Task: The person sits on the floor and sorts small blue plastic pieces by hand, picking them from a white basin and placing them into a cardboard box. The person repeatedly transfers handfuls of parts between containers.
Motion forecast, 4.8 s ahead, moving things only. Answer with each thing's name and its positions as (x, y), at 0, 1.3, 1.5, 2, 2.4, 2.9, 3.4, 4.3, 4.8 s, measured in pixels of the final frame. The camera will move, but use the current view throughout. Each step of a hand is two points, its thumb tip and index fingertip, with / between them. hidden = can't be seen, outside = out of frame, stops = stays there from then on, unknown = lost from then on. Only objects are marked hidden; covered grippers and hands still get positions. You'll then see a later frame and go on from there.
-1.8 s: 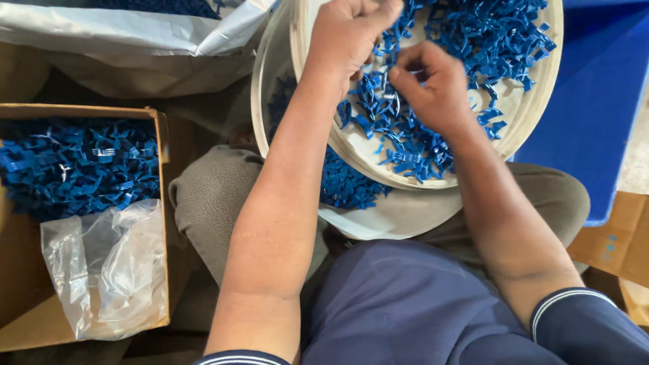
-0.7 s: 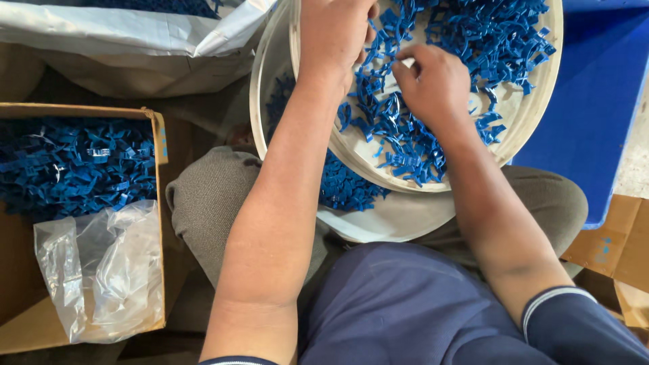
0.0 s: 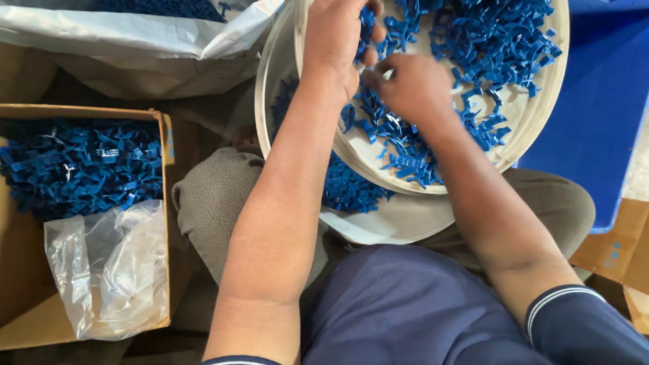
handful of blue plastic clips: (366, 28) (358, 5) (356, 1) (390, 14) (375, 18) (385, 28) (381, 32) (402, 41) (391, 25)
left hand: outside outside/(370, 1) outside (432, 2)/(425, 11) outside outside/(403, 4) outside (408, 59)/(397, 54) outside
right hand: (371, 63)/(380, 58) (375, 80)/(375, 70) (365, 84)/(359, 79) (426, 33)/(422, 30) (403, 71)/(412, 71) (441, 31)/(437, 35) (407, 66)/(417, 72) (465, 40)/(453, 37) (422, 67)/(424, 73)

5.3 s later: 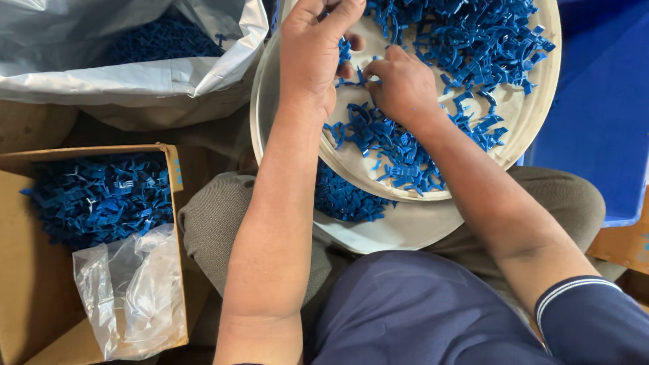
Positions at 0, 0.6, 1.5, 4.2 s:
left hand: outside/(354, 1) (391, 27)/(373, 31) (406, 66)/(400, 69) outside
right hand: (369, 86)/(367, 77) (396, 57)/(399, 44) (424, 40)/(421, 15) (475, 142)/(482, 102)

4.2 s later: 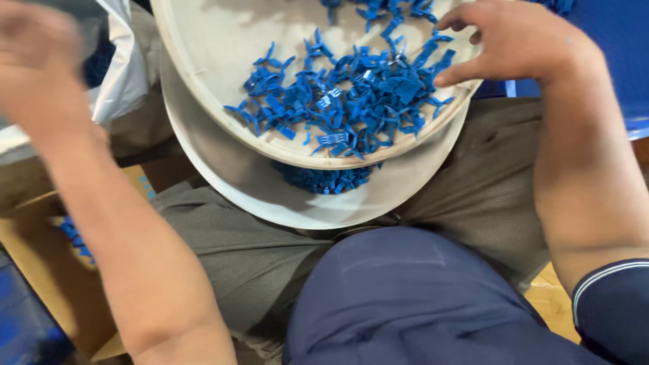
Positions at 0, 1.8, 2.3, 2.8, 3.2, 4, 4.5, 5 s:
small heap of blue plastic pieces: (345, 96) (346, 113) (339, 116) (325, 129) (311, 99) (342, 128) (329, 121) (316, 106)
left hand: (81, 29)/(23, 1) (319, 113)/(317, 107) (315, 130)/(314, 112) (298, 164)/(307, 136) (284, 110)/(278, 91) (305, 72)/(283, 31) (281, 63)/(272, 35) (261, 64)/(258, 53)

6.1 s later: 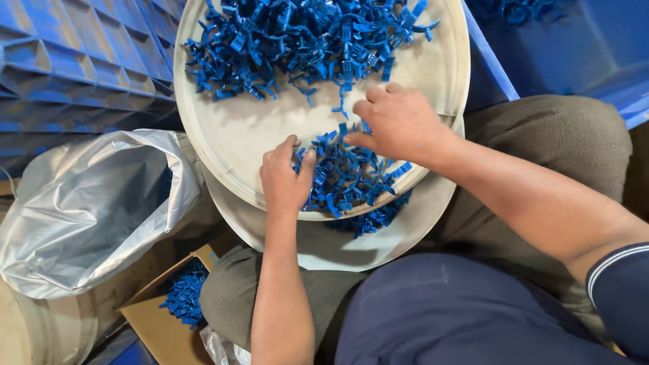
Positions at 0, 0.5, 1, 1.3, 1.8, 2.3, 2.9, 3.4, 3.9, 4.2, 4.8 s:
small heap of blue plastic pieces: (345, 172) (340, 173) (342, 161) (346, 161) (343, 162) (347, 162) (343, 158) (348, 164) (332, 188) (339, 188) (353, 160)
left hand: (312, 156)/(294, 137) (318, 154)/(302, 134) (336, 195)/(311, 132) (330, 185)/(307, 127) (326, 169)/(304, 127) (320, 146)/(309, 126) (315, 144)/(301, 130) unknown
right hand: (349, 150)/(358, 120) (339, 161)/(348, 133) (373, 178)/(342, 113) (369, 167)/(343, 114) (367, 163)/(346, 112) (338, 133)/(354, 127) (341, 126)/(347, 135) (349, 144)/(351, 146) (349, 195)/(333, 181) (355, 183)/(340, 178) (331, 150)/(326, 137)

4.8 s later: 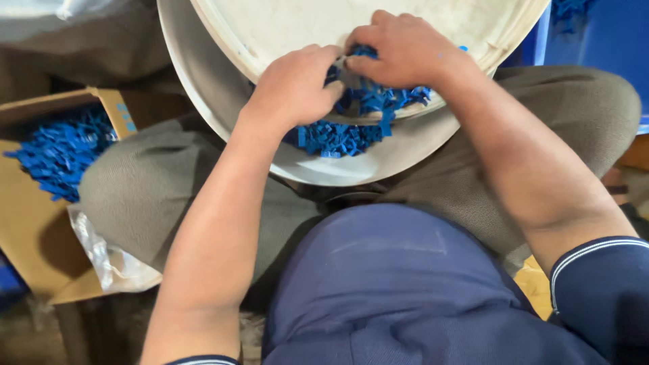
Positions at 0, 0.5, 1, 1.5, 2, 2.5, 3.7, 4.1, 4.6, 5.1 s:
small heap of blue plastic pieces: (370, 93) (342, 109) (341, 151) stops
left hand: (338, 88)/(336, 59) (339, 87)/(350, 66) unknown
right hand: (353, 67)/(350, 48) (363, 106)/(354, 85) (422, 45)/(429, 32) (364, 87)/(360, 79) (363, 80)/(352, 66) outside (369, 86)/(367, 50) (403, 56)/(400, 44) (398, 88)/(397, 75) (478, 31)/(472, 35)

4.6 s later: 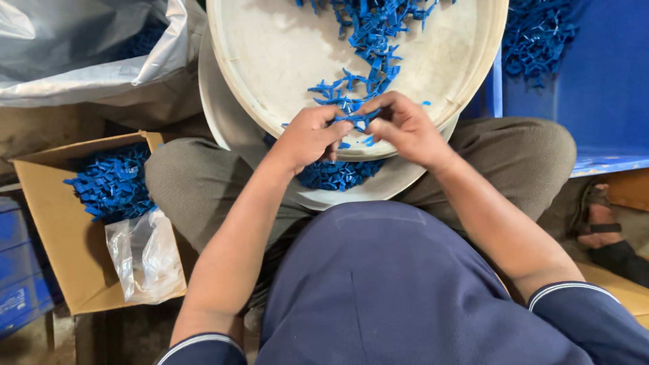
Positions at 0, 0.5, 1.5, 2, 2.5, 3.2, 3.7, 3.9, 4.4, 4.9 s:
tangled cluster of blue plastic pieces: (350, 106) (340, 107) (341, 123) (338, 120) (334, 112) (334, 99) stops
few blue plastic clips: hidden hidden hidden hidden hidden hidden (350, 118) (320, 102) (314, 106) (307, 111)
left hand: (350, 126)/(347, 131) (315, 94)/(325, 104) (333, 109)/(345, 98) (334, 103)/(336, 92) (345, 117)/(341, 119) (313, 101)/(313, 101) (355, 125)/(350, 126) (336, 111)/(331, 117) (353, 140)/(346, 140) (307, 87)/(312, 98)
right hand: (372, 122)/(371, 112) (432, 81)/(429, 84) (369, 100)/(381, 101) (375, 94)/(384, 94) (361, 130)/(371, 126) (361, 114)/(356, 104) (362, 139)/(364, 134) (369, 129)/(370, 124) (364, 122)/(366, 119) (399, 106)/(406, 90)

